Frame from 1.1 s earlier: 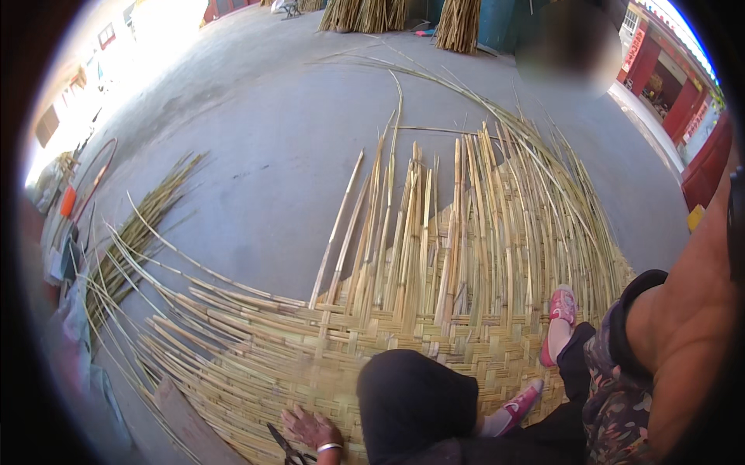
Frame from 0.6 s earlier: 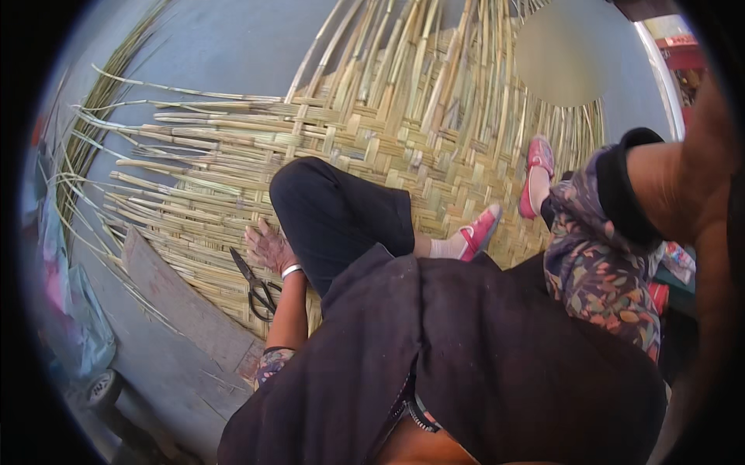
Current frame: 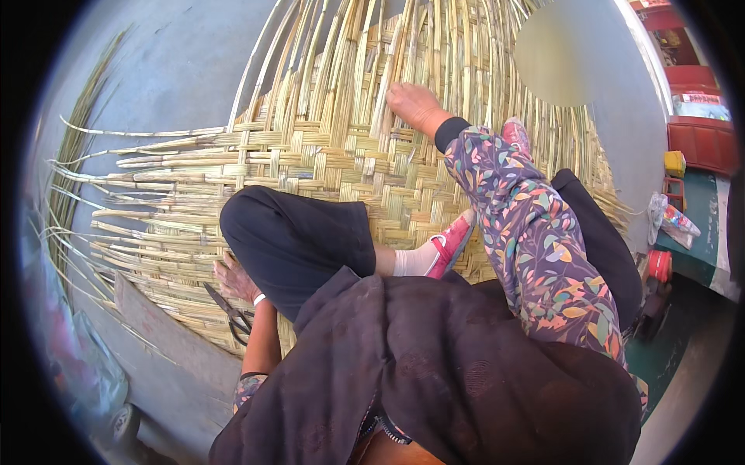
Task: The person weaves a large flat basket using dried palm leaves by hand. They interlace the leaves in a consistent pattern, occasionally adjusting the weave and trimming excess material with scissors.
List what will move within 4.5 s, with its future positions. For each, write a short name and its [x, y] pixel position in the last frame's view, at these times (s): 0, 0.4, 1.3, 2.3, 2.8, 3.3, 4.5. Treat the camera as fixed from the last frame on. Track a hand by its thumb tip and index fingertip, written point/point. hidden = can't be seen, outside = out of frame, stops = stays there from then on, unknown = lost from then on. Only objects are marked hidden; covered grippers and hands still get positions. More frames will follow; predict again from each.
long flat dried reed strip: [192, 131] [192, 131] [181, 137] [227, 94] [320, 26] [435, 61] [437, 62]
long flat dried reed strip: [186, 143] [186, 143] [186, 143] [186, 143] [186, 143] [186, 143] [223, 129]
tan split reed strip: [392, 64] [388, 75] [391, 60] [379, 81] [383, 80] [400, 89] [400, 89]
left hand: [250, 256]/[223, 253] [242, 261]/[220, 258] [206, 139]/[205, 119] [209, 85]/[205, 86] outside unknown
right hand: [398, 101]/[398, 102] [400, 105]/[398, 104] [394, 98]/[391, 103] [378, 104]/[374, 111] [376, 104]/[374, 106] [422, 81]/[410, 95] [418, 83]/[409, 88]

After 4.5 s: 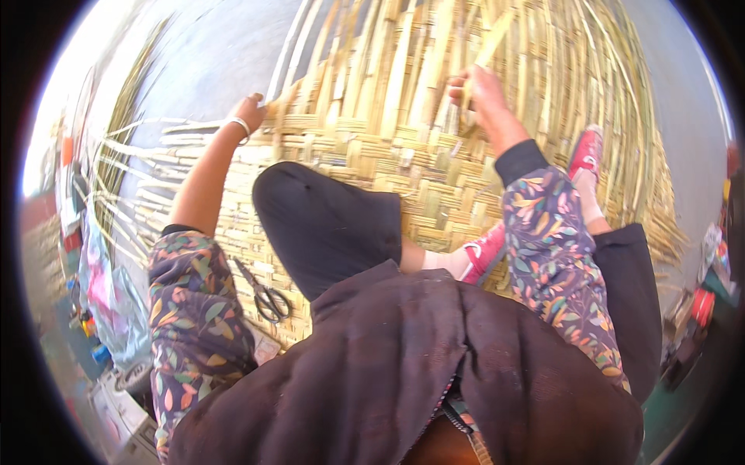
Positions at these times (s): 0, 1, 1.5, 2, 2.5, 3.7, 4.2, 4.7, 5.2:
long flat dried reed strip: [489, 49] [471, 55] [478, 46] [463, 43] [472, 53] [553, 54] [503, 47] [392, 43] [309, 128]
long flat dried reed strip: [262, 112] [285, 68] [319, 19] [318, 29] [307, 18] [412, 14] [481, 40] [448, 47] [371, 57]
tan split reed strip: [433, 64] [433, 64] [433, 64] [433, 64] [453, 59] [442, 45] [436, 81] hidden hidden
left hand: [269, 106]/[264, 98] [266, 62]/[261, 61] outside [258, 7]/outside [265, 1]/outside [282, 11]/outside [424, 79]/[423, 80] [355, 2]/[406, 14] [288, 120]/[301, 110]
right hand: [467, 70]/[458, 76] [461, 74]/[458, 80] [460, 75]/[454, 78] [454, 79]/[450, 84] [449, 66]/[438, 69] [427, 66]/[422, 65] [472, 68]/[470, 68] [422, 89]/[422, 86] [393, 99]/[392, 107]

